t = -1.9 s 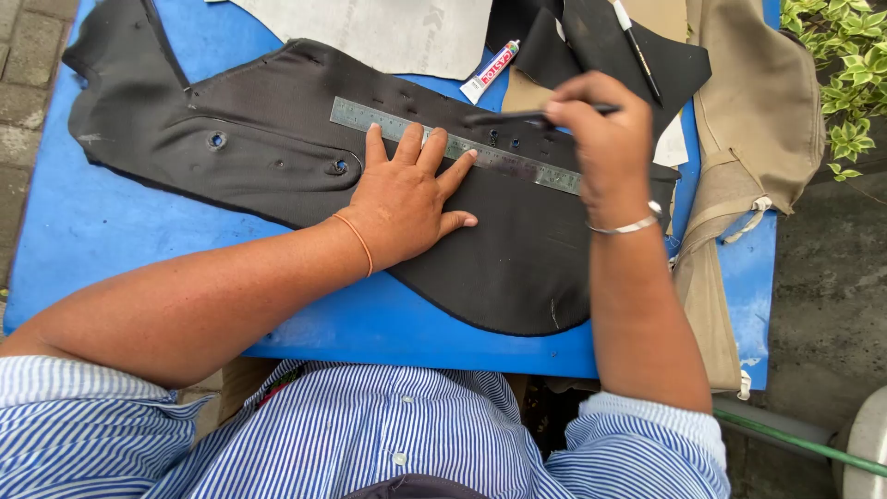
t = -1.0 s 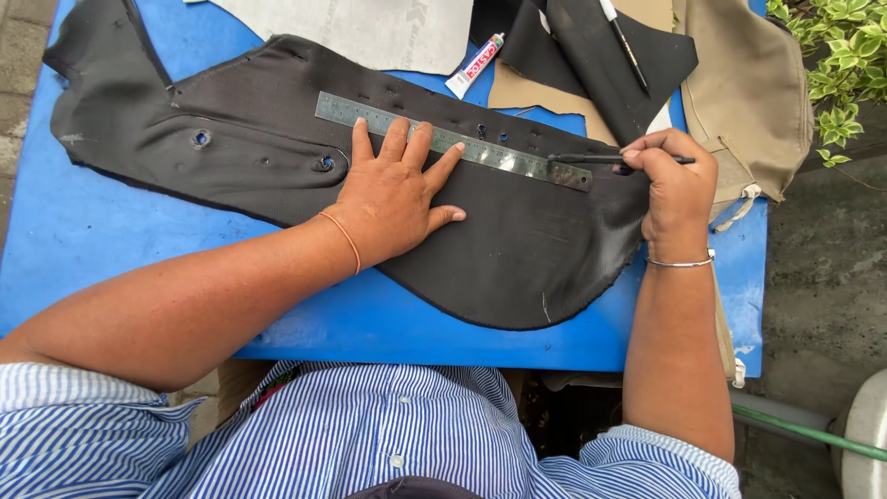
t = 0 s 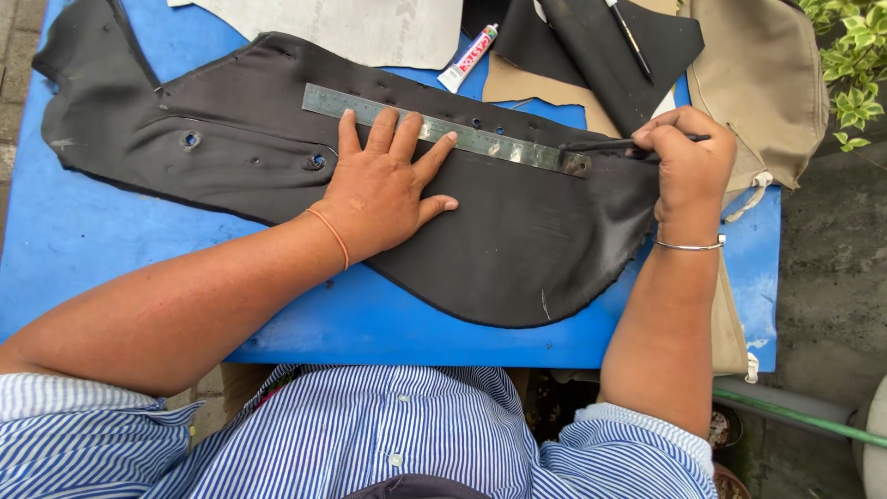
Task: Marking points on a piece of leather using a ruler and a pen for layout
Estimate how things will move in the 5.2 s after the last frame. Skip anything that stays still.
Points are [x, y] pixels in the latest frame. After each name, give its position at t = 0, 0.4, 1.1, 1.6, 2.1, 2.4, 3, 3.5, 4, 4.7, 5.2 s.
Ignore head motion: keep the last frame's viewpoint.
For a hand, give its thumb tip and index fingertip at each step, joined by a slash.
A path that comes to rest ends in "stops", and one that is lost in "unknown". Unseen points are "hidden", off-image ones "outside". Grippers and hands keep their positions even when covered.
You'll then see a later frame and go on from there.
steel ruler: [446, 132] [452, 133] [451, 141] [452, 147] [440, 150] stops
black pen: [632, 143] [593, 135] [626, 143] [588, 149] [604, 138] [501, 118] [534, 129] [466, 127] [448, 122] [462, 118] [424, 119]
left hand: [456, 203]/[452, 134] [457, 203]/[452, 136] [456, 213]/[450, 144] [458, 219]/[450, 149] [448, 223]/[445, 154] [445, 223]/[442, 161] [443, 224]/[430, 156] [444, 227]/[431, 153] [444, 228]/[431, 153] [445, 232]/[432, 148] [440, 233]/[428, 155]
right hand: [648, 140]/[641, 139] [600, 130]/[600, 130] [629, 131]/[622, 141] [593, 144]/[584, 147] [604, 128]/[594, 138] [494, 105]/[487, 105] [526, 120]/[519, 118] [465, 132]/[462, 115] [460, 126]/[449, 109] [467, 120]/[454, 116] [425, 118]/[416, 111]

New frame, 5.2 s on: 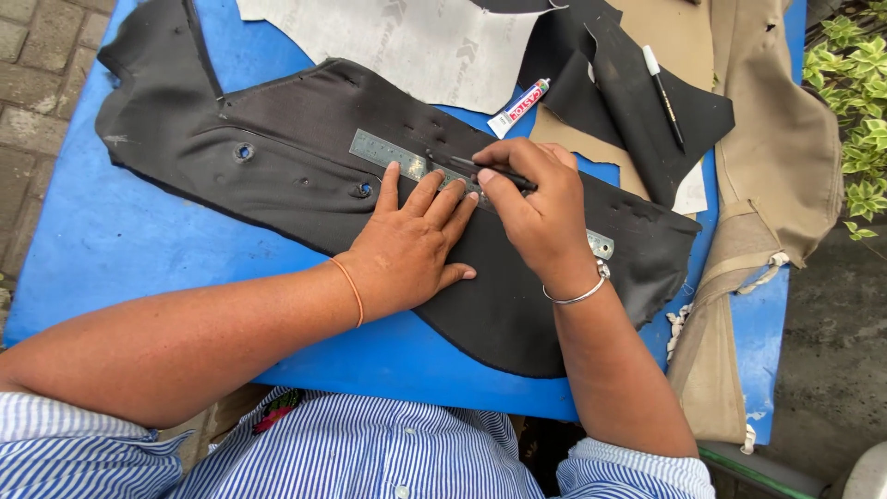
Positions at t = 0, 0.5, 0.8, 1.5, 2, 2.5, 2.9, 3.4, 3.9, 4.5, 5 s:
black pen: [482, 171] [570, 196] [554, 199] [618, 208] [611, 207] [595, 203] [587, 206] [610, 210] [609, 211] [605, 211] [591, 215]
right hand: [484, 171]/[475, 161] [572, 204]/[563, 187] [552, 197]/[553, 195] [603, 202]/[597, 202] [593, 199]/[593, 201] [564, 195]/[567, 203] [562, 196]/[565, 203] [585, 201]/[587, 212] [596, 208]/[593, 218] [572, 199]/[574, 205] [562, 205]/[565, 212]

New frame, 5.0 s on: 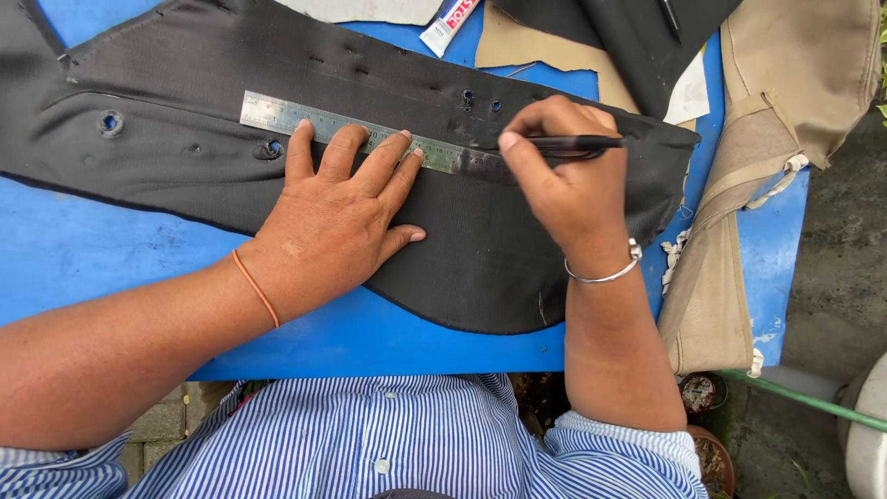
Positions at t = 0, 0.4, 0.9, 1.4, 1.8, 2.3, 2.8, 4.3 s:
steel ruler: [420, 151] [419, 154] [419, 163] [420, 166] stops
black pen: [547, 144] [537, 147] [546, 142] [571, 140] [530, 154] [541, 150] [552, 149] [501, 157]
left hand: [423, 236]/[416, 152] [423, 236]/[416, 158] [419, 239]/[416, 163] [419, 241]/[414, 167] [418, 244]/[417, 167] stops
right hand: [511, 136]/[516, 145] [500, 141]/[506, 149] [510, 139]/[516, 150] [544, 143]/[544, 153] [489, 149]/[496, 155] [506, 147]/[505, 158] [511, 150]/[516, 159] [462, 153]/[466, 157]

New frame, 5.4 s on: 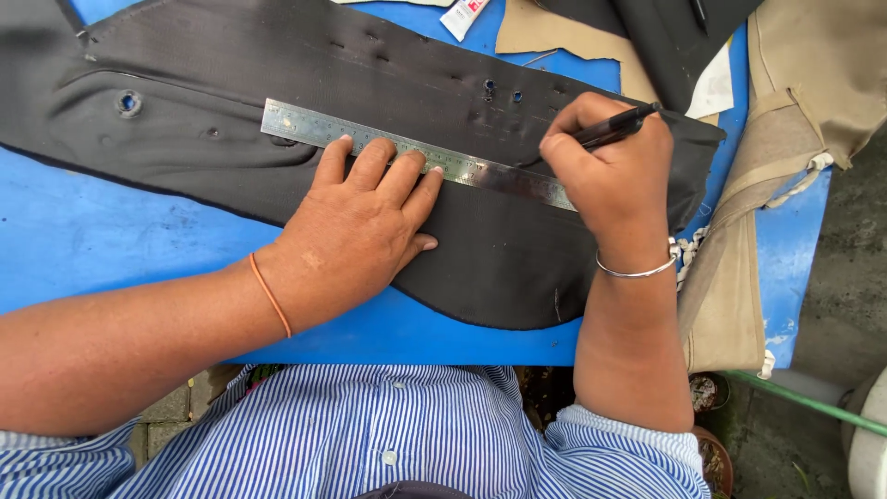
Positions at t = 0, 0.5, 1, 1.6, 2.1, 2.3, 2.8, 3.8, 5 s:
black pen: [589, 136] [615, 135] [597, 137] [537, 146] [506, 149] [510, 154] [543, 145] [537, 153] [520, 152]
left hand: [434, 241]/[434, 168] [434, 241]/[434, 168] [433, 242]/[433, 170] [430, 244]/[434, 168] [428, 247]/[435, 169] [425, 251]/[436, 173] stops
right hand: [558, 142]/[553, 151] [593, 144]/[583, 154] [573, 141]/[566, 156] [495, 143]/[504, 152] [462, 142]/[466, 136] [467, 148]/[474, 154] [497, 136]/[500, 136] [494, 150]/[501, 156] [476, 148]/[478, 145]

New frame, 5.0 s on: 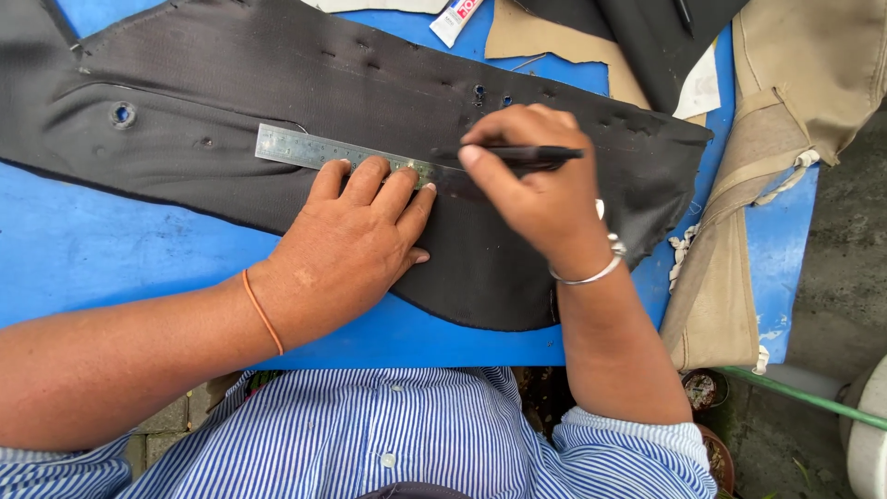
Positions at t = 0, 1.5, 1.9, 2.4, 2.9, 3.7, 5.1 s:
steel ruler: [428, 176] [426, 181] [420, 191] [420, 195] [419, 195] [417, 206] [421, 214]
black pen: [511, 154] [496, 165] [546, 147] [544, 158] [501, 166] [511, 173] [524, 175]
left hand: [421, 259]/[429, 184] [438, 276]/[433, 196] [431, 281]/[428, 205] [426, 282]/[428, 208] [425, 283]/[428, 214] [423, 289]/[429, 224] [424, 293]/[429, 230]
right hand: [468, 150]/[470, 147] [460, 166]/[469, 163] [498, 148]/[507, 151] [514, 163]/[521, 174] [457, 167]/[463, 166] [469, 177]/[478, 186] [481, 183]/[495, 192]

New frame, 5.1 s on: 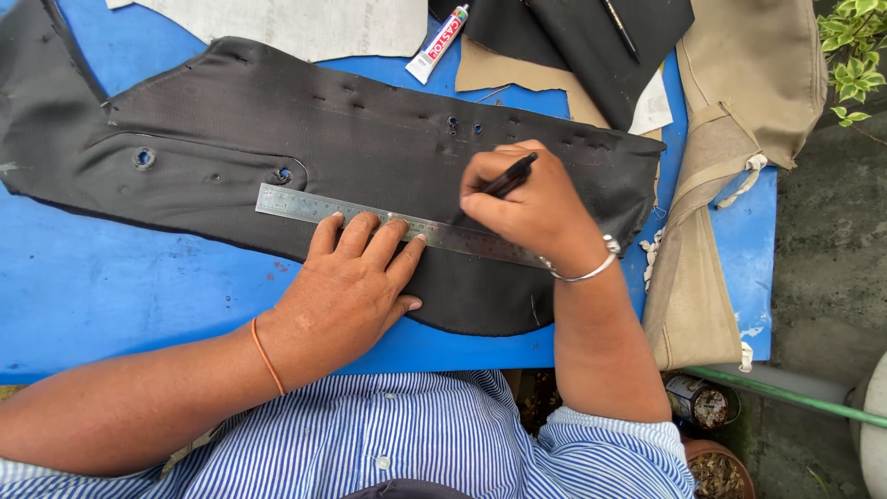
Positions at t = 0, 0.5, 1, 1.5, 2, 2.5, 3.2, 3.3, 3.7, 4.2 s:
black pen: [496, 187] [473, 185] [447, 186] [472, 175] [513, 186] [478, 196] [496, 192] [503, 179] [466, 190] [509, 161]
right hand: [459, 197]/[472, 204] [433, 192]/[438, 193] [417, 188]/[418, 186] [434, 179]/[440, 176] [483, 198]/[497, 212] [443, 203]/[451, 208] [461, 205]/[477, 211] [464, 193]/[474, 197] [431, 198]/[437, 199] [474, 161]/[477, 170]

